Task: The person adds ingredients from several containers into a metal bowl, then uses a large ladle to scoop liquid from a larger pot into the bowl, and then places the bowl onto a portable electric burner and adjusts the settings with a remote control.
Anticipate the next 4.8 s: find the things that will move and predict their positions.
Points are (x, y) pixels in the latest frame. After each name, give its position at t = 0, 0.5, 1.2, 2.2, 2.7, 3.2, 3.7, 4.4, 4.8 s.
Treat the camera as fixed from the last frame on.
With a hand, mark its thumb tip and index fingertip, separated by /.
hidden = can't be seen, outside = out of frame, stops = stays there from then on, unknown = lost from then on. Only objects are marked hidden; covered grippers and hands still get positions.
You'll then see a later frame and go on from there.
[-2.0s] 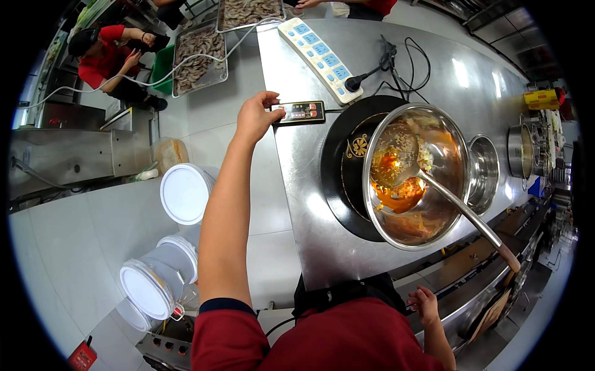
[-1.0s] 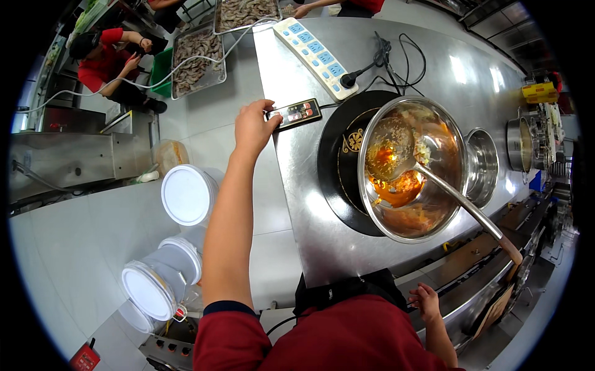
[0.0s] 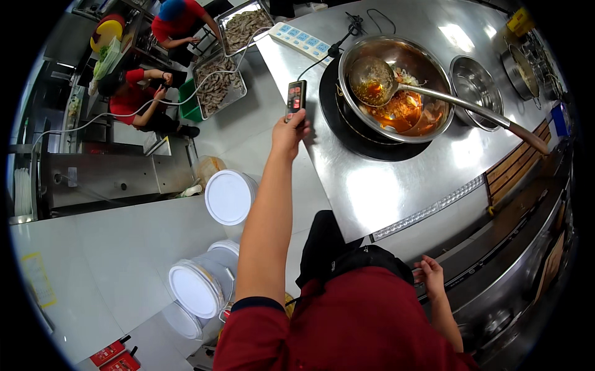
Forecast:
black wired remote control: (296, 98) (307, 101) (307, 87) (309, 92) (303, 94) (301, 94) (303, 92) stops
left hand: (301, 111)/(299, 115) (308, 121)/(313, 109) (295, 103)/(310, 101) (298, 90)/(306, 88) (303, 78)/(305, 81) (303, 77)/(304, 80) (299, 77)/(305, 78) (297, 79)/(305, 80) (296, 88)/(306, 81)
right hand: (424, 261)/(422, 257) (361, 234)/(370, 218) (290, 116)/(316, 93) (297, 120)/(320, 97) (291, 121)/(313, 98) (289, 119)/(310, 97) (291, 113)/(315, 96) (300, 107)/(319, 98) (304, 106)/(319, 98)

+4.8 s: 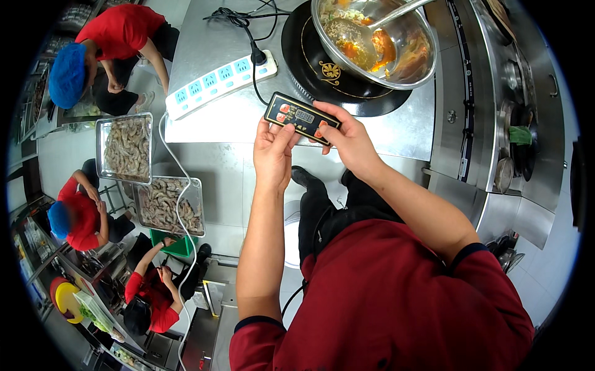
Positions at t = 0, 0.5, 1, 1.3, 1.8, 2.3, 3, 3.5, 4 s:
left hand: (289, 125)/(281, 109) (294, 127)/(283, 110) (291, 125)/(280, 110) (293, 125)/(281, 112) (295, 126)/(282, 112) (295, 127)/(283, 113) (280, 115)/(279, 111) stops

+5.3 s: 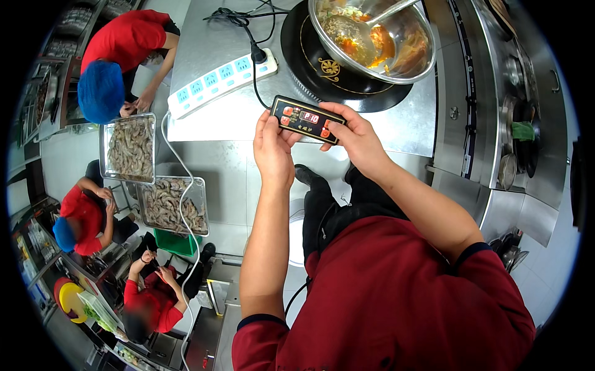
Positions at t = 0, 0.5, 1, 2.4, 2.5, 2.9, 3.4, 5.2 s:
black wired remote control: (308, 121) (306, 120) (307, 120) (265, 118) (257, 114) stops
long metal ladle with wooden handle: (402, 6) (402, 6) (402, 6) (402, 6) (402, 6) (402, 6) (437, 47) (436, 65)
left hand: (271, 118)/(277, 108) (279, 120)/(274, 106) (284, 124)/(273, 106) (249, 115)/(232, 103) (245, 110)/(227, 97) (297, 116)/(285, 105) (357, 95)/(349, 98) (389, 194)/(379, 188)
right hand: (329, 124)/(320, 108) (331, 121)/(318, 106) (334, 122)/(320, 105) (384, 168)/(379, 141) (420, 160)/(420, 134) (466, 4)/outside (502, 74)/(488, 63) (508, 112)/(483, 81)

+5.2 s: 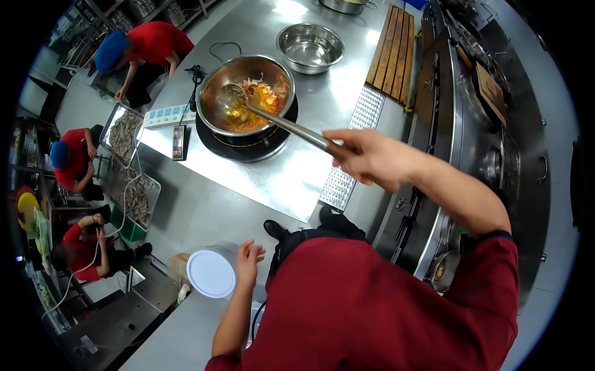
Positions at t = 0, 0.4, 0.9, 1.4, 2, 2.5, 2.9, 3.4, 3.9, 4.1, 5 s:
long metal ladle with wooden handle: (290, 127) (282, 122) (284, 102) (294, 108) (274, 123) (284, 107) (295, 106) (290, 114) (285, 98) (281, 112) (287, 99)
left hand: (257, 244)/(255, 238) (287, 300)/(280, 297) (304, 307)/(295, 304) (311, 298)/(300, 296) (309, 303)/(299, 301) (305, 300)/(294, 297) (306, 296)/(297, 294) (301, 300)/(292, 297) (308, 299)/(299, 297) stops
right hand: (351, 168)/(330, 138) (350, 147)/(332, 135) (359, 121)/(333, 110) (362, 130)/(335, 110) (317, 157)/(317, 147) (322, 148)/(317, 142) (336, 145)/(328, 132) (343, 158)/(337, 150) (339, 140)/(326, 122) (342, 146)/(333, 137) (340, 148)/(328, 120)

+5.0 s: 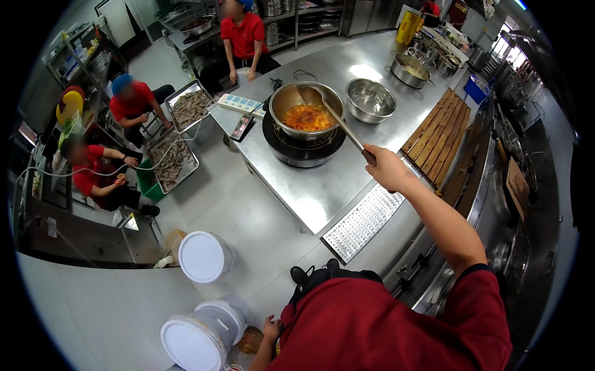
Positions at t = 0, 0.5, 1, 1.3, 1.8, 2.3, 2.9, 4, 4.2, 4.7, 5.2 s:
long metal ladle with wooden handle: (342, 125) (349, 126) (357, 121) (362, 115) (361, 120) (346, 122) (342, 120) (369, 116) (356, 112) (366, 128) (384, 98)
left hand: (279, 320)/(272, 316) (284, 319)/(276, 315) (313, 313)/(303, 311) (326, 309)/(314, 308) (329, 302)/(319, 299) (325, 293)/(316, 290) (324, 294)/(316, 291) (323, 297)/(315, 294) (323, 293)/(315, 290) (325, 299)/(317, 296) (318, 298)/(311, 296)
right hand: (370, 169)/(367, 147) (378, 165)/(374, 146) (394, 150)/(382, 134) (399, 139)/(390, 133) (407, 146)/(393, 134) (397, 149)/(385, 135) (402, 149)/(383, 133) (437, 133)/(415, 121) (419, 129)/(398, 117) (432, 147)/(412, 129) (440, 135)/(424, 120)

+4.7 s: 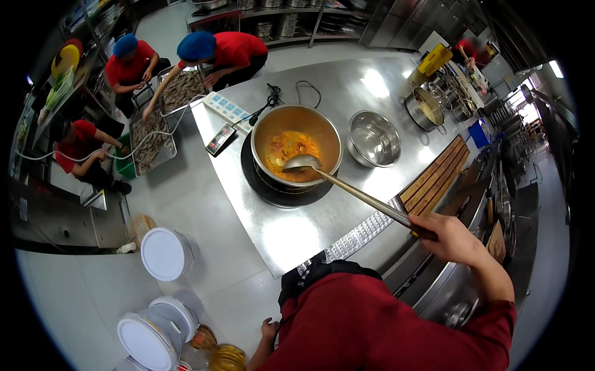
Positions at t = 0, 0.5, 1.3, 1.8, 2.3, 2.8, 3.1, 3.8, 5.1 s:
long metal ladle with wooden handle: (360, 195) (393, 163) (415, 159) (419, 156) (424, 155) (433, 147) (436, 133) (376, 148) (410, 160)
left hand: (277, 322)/(270, 317) (271, 321)/(264, 316) (349, 253)/(346, 247) (370, 188)/(361, 188) (354, 171)/(354, 173) (353, 179)/(349, 179) (357, 214)/(348, 211) (334, 299)/(328, 299) (330, 306)/(324, 306)
right hand: (426, 241)/(412, 215) (439, 231)/(429, 203) (440, 192)/(434, 177) (443, 173)/(430, 165) (455, 168)/(441, 163) (468, 161)/(454, 154) (478, 151)/(462, 141) (419, 169)/(400, 154) (441, 171)/(428, 164)

